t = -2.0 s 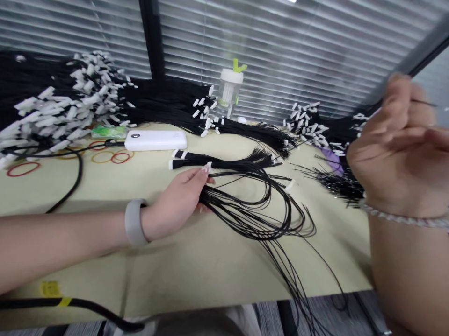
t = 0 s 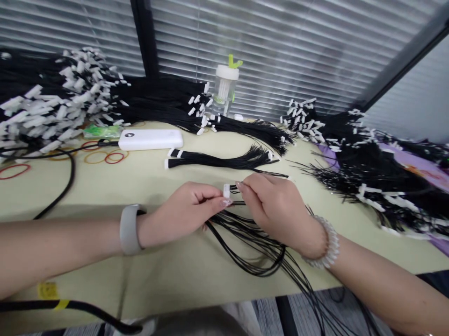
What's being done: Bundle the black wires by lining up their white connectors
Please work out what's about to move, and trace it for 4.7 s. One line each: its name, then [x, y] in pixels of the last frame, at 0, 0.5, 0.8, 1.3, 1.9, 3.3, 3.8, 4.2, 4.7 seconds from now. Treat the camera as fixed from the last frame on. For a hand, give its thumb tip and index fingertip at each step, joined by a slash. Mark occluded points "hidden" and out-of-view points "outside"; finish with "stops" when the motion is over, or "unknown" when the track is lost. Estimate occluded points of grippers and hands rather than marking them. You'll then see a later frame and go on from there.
looped black wire bundle with white connectors: [241, 228] [241, 232] [239, 218] [241, 210] [240, 222] [240, 209] [240, 210] [244, 223] [243, 225]
left hand: [230, 199]/[216, 217] [231, 205]/[214, 221] [224, 187]/[223, 203] [214, 172]/[216, 187] [213, 178]/[214, 192] [213, 173]/[214, 190] [214, 175]/[215, 192] [221, 185]/[219, 204] [223, 187]/[220, 206]
right hand: [242, 189]/[246, 194] [236, 191]/[240, 195] [243, 188]/[250, 181] [262, 197]/[299, 202] [239, 212]/[244, 224] [327, 134]/[322, 124] [341, 125]/[346, 122] [259, 183]/[257, 184] [264, 197]/[263, 198]

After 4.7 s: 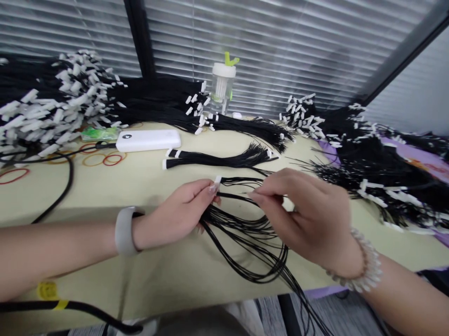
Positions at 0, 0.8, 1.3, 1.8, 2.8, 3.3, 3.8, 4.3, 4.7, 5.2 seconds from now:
looped black wire bundle with white connectors: [240, 224] [237, 231] [236, 231] [237, 231] [233, 209] [228, 229] [228, 218] [240, 213] [240, 216] [242, 224]
left hand: [220, 186]/[218, 205] [222, 192]/[219, 211] [221, 190]/[214, 212] [222, 192]/[216, 212] [208, 171]/[210, 188] [217, 182]/[215, 198] [217, 179]/[216, 197] [214, 178]/[214, 197] [217, 184]/[215, 203] [223, 194]/[219, 210]
right hand: [261, 195]/[260, 197] [241, 196]/[241, 198] [235, 206]/[240, 204] [233, 201]/[238, 203] [246, 221]/[256, 233] [222, 215]/[228, 220] [241, 210]/[239, 215] [323, 126]/[318, 111] [282, 160]/[285, 130] [244, 193]/[244, 197]

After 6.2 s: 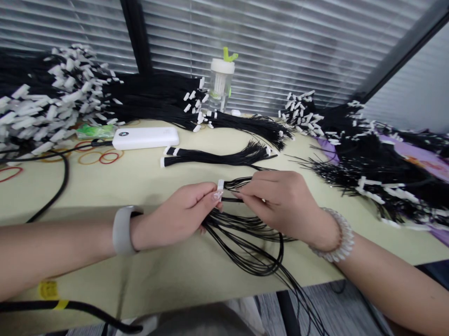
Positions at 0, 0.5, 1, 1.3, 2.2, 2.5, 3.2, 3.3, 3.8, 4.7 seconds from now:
looped black wire bundle with white connectors: [240, 226] [241, 227] [241, 229] [241, 229] [239, 202] [236, 200] [227, 223] [227, 223] [227, 225] [239, 207]
left hand: [224, 193]/[218, 211] [223, 194]/[218, 211] [224, 198]/[218, 214] [224, 197]/[219, 214] [208, 169]/[211, 187] [207, 168]/[208, 185] [213, 177]/[211, 194] [215, 177]/[213, 194] [214, 180]/[211, 197] [213, 176]/[212, 195]
right hand: [244, 195]/[245, 199] [246, 197]/[245, 201] [241, 198]/[239, 201] [239, 197]/[237, 199] [263, 189]/[306, 194] [257, 198]/[293, 206] [226, 212]/[226, 214] [226, 211]/[228, 214] [224, 213]/[227, 221] [315, 127]/[311, 118]

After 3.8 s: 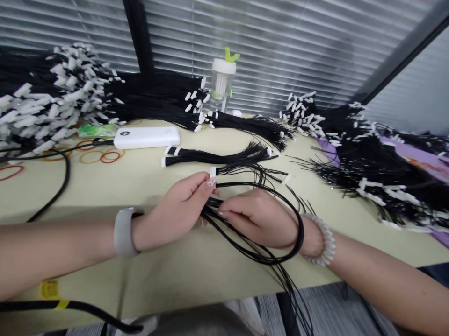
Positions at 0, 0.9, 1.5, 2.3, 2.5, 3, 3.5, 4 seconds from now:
looped black wire bundle with white connectors: [229, 226] [240, 207] [239, 214] [237, 218] [237, 218] [237, 220] [239, 229] [238, 210]
left hand: [216, 181]/[212, 198] [214, 176]/[213, 195] [216, 180]/[214, 200] [216, 179]/[212, 202] [216, 179]/[212, 201] [218, 181]/[212, 204] [222, 191]/[215, 213] [210, 173]/[211, 191]
right hand: [225, 213]/[228, 222] [317, 128]/[313, 119] [263, 177]/[255, 155] [248, 191]/[245, 191] [246, 195]/[244, 194] [247, 194]/[244, 194] [240, 199]/[237, 199] [249, 189]/[267, 173]

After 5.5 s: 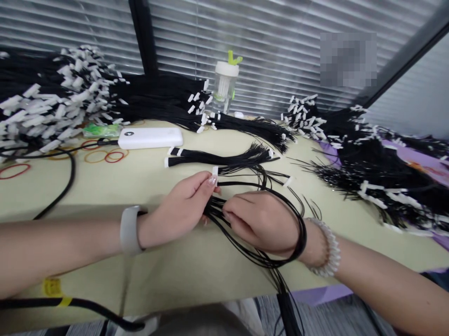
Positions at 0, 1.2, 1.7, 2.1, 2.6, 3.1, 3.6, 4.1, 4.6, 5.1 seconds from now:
looped black wire bundle with white connectors: [227, 224] [242, 214] [240, 222] [243, 222] [244, 228] [241, 217] [241, 209] [232, 219] [231, 228] [235, 213]
left hand: [218, 178]/[217, 194] [221, 181]/[219, 198] [227, 188]/[227, 203] [226, 190]/[226, 205] [227, 195]/[225, 210] [224, 184]/[222, 201] [213, 170]/[216, 187] [216, 176]/[215, 192] [218, 184]/[216, 197] [218, 178]/[217, 194]
right hand: [228, 216]/[229, 219] [257, 177]/[261, 182] [244, 187]/[245, 191] [243, 186]/[244, 194] [239, 191]/[241, 199] [247, 191]/[249, 187] [258, 204]/[296, 212] [233, 211]/[243, 227] [227, 222]/[229, 227] [245, 204]/[246, 211]

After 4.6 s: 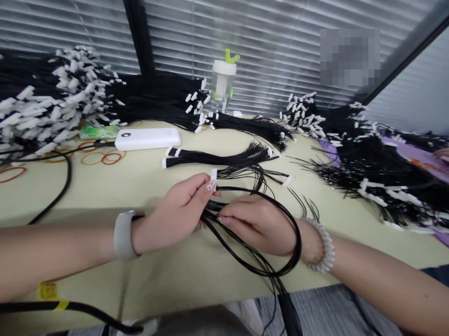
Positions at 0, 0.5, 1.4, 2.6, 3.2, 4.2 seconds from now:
looped black wire bundle with white connectors: [229, 230] [233, 214] [241, 218] [240, 225] [241, 229] [236, 205]
left hand: [215, 185]/[213, 198] [215, 179]/[214, 195] [218, 184]/[217, 201] [223, 192]/[220, 210] [224, 198]/[219, 215] [210, 171]/[212, 189]
right hand: [225, 224]/[228, 228] [243, 205]/[244, 212] [262, 184]/[258, 159] [247, 196]/[244, 197] [246, 198]/[243, 201] [249, 209]/[273, 217]

